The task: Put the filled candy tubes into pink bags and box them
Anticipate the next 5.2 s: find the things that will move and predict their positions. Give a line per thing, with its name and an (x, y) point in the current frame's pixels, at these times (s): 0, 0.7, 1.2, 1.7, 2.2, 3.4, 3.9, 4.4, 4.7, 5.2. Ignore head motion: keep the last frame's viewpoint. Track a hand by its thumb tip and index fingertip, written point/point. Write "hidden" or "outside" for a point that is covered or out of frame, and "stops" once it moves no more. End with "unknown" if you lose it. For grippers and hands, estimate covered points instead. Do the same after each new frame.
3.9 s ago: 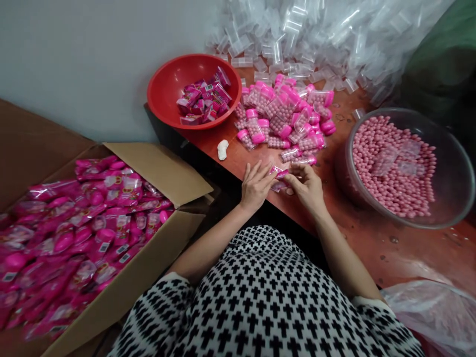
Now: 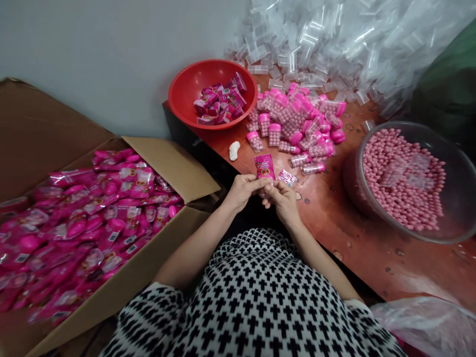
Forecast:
pink printed bag: (265, 169) (124, 176) hidden hidden hidden hidden hidden hidden hidden hidden
pink-capped candy tube: (267, 182) (134, 176) hidden hidden hidden hidden hidden hidden hidden hidden
pink printed bag: (287, 178) (287, 178) (287, 178) (282, 180) (248, 180) (264, 179) (264, 176) (261, 183) (259, 181) (257, 176)
pink-capped candy tube: (255, 141) (255, 141) (255, 141) (255, 141) (253, 141) (284, 172) (285, 169) (289, 176) (289, 178) (276, 191)
left hand: (270, 179)/(267, 186) (138, 183)/(171, 168) (284, 186)/(286, 179) (280, 181)/(280, 174) (252, 179)/(253, 182) (241, 160)/(235, 149) (261, 176)/(262, 173) (269, 181)/(265, 185) (265, 174)/(263, 181) (261, 169)/(261, 176)
right hand: (266, 187)/(268, 188) (280, 178)/(282, 179) (308, 181)/(307, 186) (282, 175)/(287, 166) (253, 140)/(261, 140) (270, 182)/(280, 176) (271, 177)/(280, 175) (275, 183)/(283, 180) (280, 183)/(283, 181) (272, 194)/(275, 197)

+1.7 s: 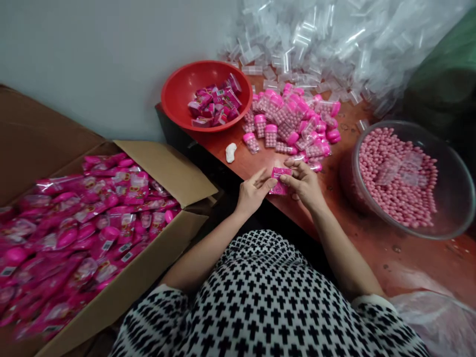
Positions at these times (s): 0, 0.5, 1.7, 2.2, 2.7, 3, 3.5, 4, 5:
pink printed bag: (280, 180) (239, 182) (258, 181) (260, 178) (256, 185) (255, 184) (254, 178) (259, 178) (271, 172)
pink-capped candy tube: (251, 143) (248, 142) (281, 172) (282, 169) (286, 176) (286, 179) (274, 192) (275, 190) (276, 188)
left hand: (278, 181)/(277, 174) (250, 180)/(251, 184) (237, 162)/(231, 150) (259, 177)/(260, 174) (266, 182)/(263, 186) (263, 175)/(260, 182) (258, 170)/(258, 177) (262, 170)/(263, 177) (279, 183)/(277, 187)
right hand: (280, 175)/(284, 166) (250, 140)/(258, 140) (267, 182)/(277, 176) (269, 178)/(277, 175) (273, 183)/(281, 180) (278, 184)/(281, 181) (270, 195)/(273, 198) stops

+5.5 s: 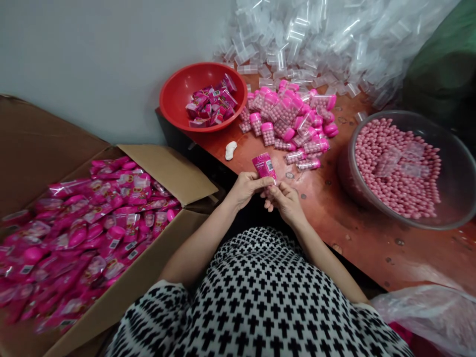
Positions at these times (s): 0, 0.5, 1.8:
left hand: (273, 179)/(271, 184) (267, 174)/(268, 180) (231, 161)/(228, 150)

